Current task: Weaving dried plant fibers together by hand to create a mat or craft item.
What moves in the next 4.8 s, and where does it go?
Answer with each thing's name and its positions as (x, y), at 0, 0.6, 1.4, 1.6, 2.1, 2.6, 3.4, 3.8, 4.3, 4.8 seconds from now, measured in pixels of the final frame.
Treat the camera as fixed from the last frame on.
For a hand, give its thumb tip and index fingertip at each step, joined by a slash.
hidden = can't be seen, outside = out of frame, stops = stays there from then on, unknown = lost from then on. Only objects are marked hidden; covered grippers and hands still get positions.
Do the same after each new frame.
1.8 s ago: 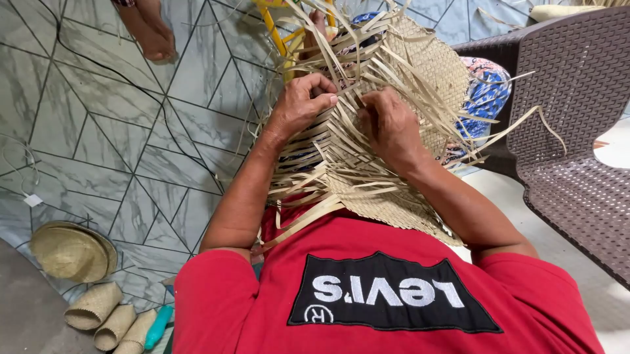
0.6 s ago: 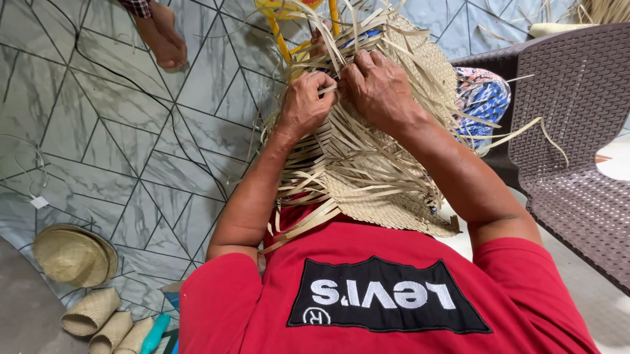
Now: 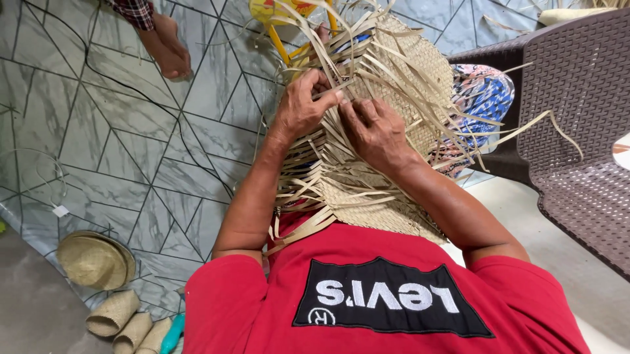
left hand: (338, 94)/(327, 91) (333, 96)/(331, 94) (330, 95)/(325, 100) (332, 93)/(332, 94) (334, 91)/(333, 92) (337, 93)/(334, 96) (335, 92)/(334, 89) (331, 94)/(333, 93) (340, 82)/(332, 91) (339, 80)/(336, 83)
right hand: (345, 117)/(341, 103) (349, 125)/(341, 107) (338, 74)/(339, 81) (337, 71)/(337, 79) (342, 113)/(346, 113) (350, 107)/(361, 114) (345, 86)/(351, 92) (348, 64)/(343, 82) (339, 75)/(350, 77) (376, 106)/(383, 103)

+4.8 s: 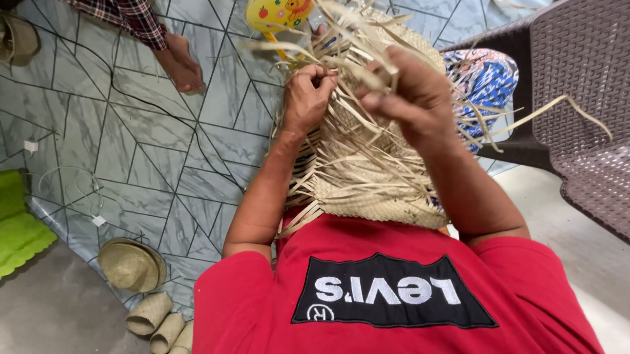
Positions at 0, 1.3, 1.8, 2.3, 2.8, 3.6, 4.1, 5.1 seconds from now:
partly woven straw mat: (366, 130) (368, 126) (367, 126) (381, 130) (384, 131) (368, 114) (366, 118) (358, 118)
left hand: (334, 76)/(332, 80) (334, 79)/(331, 86) (331, 73)/(330, 77) (333, 74)/(327, 71) (330, 73)/(327, 68) (338, 63)/(331, 54) (328, 57)/(330, 53) (296, 69)/(303, 64)
right hand: (361, 97)/(368, 93) (342, 69)/(346, 64) (344, 92)/(342, 79) (364, 125)/(362, 128) outside (327, 103)/(337, 97) (334, 103)/(340, 85) (333, 99)/(335, 69)

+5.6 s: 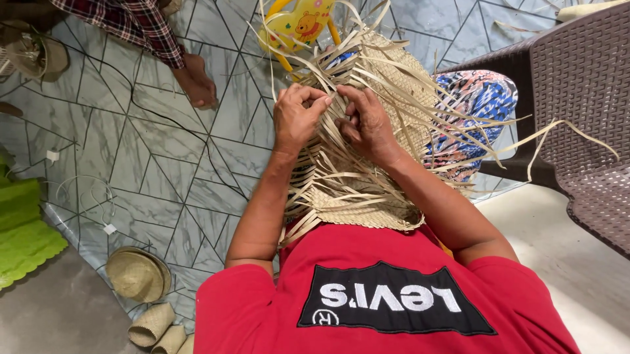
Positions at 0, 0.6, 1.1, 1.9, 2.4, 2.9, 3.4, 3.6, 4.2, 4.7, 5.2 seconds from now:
left hand: (330, 102)/(324, 99) (329, 102)/(328, 98) (325, 95)/(323, 100) (326, 95)/(325, 97) (323, 93)/(327, 96) (333, 88)/(327, 95) (333, 91)/(330, 98) (337, 96)/(332, 97) (328, 91)/(327, 96) (328, 92)/(329, 95) (337, 87)/(330, 98)
right hand: (337, 119)/(341, 88) (340, 121)/(344, 89) (329, 84)/(340, 89) (301, 56)/(312, 59) (323, 98)/(332, 106) (362, 93)/(357, 99) (343, 114)/(355, 118) (337, 76)/(339, 91) (339, 74)/(349, 79) (332, 72)/(342, 73) (338, 113)/(343, 114)

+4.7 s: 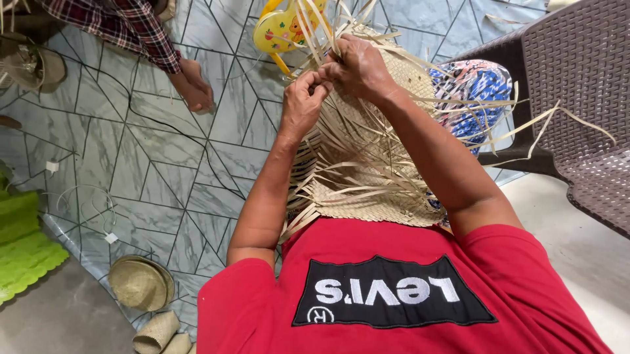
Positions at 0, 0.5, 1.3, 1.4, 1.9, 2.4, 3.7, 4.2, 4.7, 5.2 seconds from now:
left hand: (326, 86)/(327, 89) (334, 81)/(328, 92) (336, 84)/(328, 89) (340, 89)/(324, 91) (331, 87)/(327, 87) (334, 79)/(329, 84) (343, 80)/(333, 81) (328, 52)/(321, 62) (286, 52)/(280, 51) (314, 89)/(309, 85)
right hand: (328, 66)/(338, 67) (337, 105)/(341, 106) (342, 74)/(341, 85) (336, 61)/(335, 68) (337, 72)/(344, 68) (334, 55)/(339, 49) (604, 129)/(588, 115) (336, 120)/(335, 118) (351, 86)/(349, 89) (345, 71)/(333, 81)

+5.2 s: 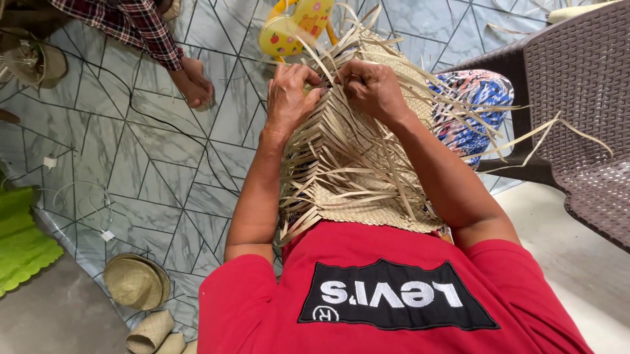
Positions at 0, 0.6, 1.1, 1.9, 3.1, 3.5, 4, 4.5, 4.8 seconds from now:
left hand: (321, 91)/(315, 87) (294, 70)/(299, 52) (338, 100)/(347, 85) (289, 104)/(288, 105) (326, 84)/(324, 89) stops
right hand: (352, 74)/(340, 84) (353, 72)/(340, 77) (354, 75)/(346, 73) (351, 76)/(345, 73) (352, 88)/(340, 82) (351, 83)/(342, 81) (327, 62)/(325, 65) (323, 57)/(326, 61) (338, 75)/(336, 87)

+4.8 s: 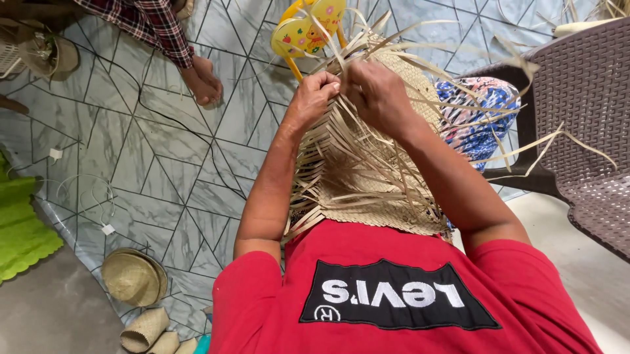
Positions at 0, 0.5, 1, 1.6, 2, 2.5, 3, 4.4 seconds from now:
left hand: (338, 86)/(339, 91) (343, 86)/(343, 87) (347, 90)/(349, 88) (341, 89)/(336, 94) (339, 89)/(339, 91) (349, 90)/(341, 92) (351, 79)/(349, 83) (348, 86)/(335, 89)
right hand: (351, 78)/(348, 90) (376, 88)/(367, 90) (352, 104)/(356, 108) (361, 52)/(363, 55) (339, 82)/(347, 66) (357, 51)/(354, 60) (354, 114)/(361, 116) (356, 47)/(354, 56)

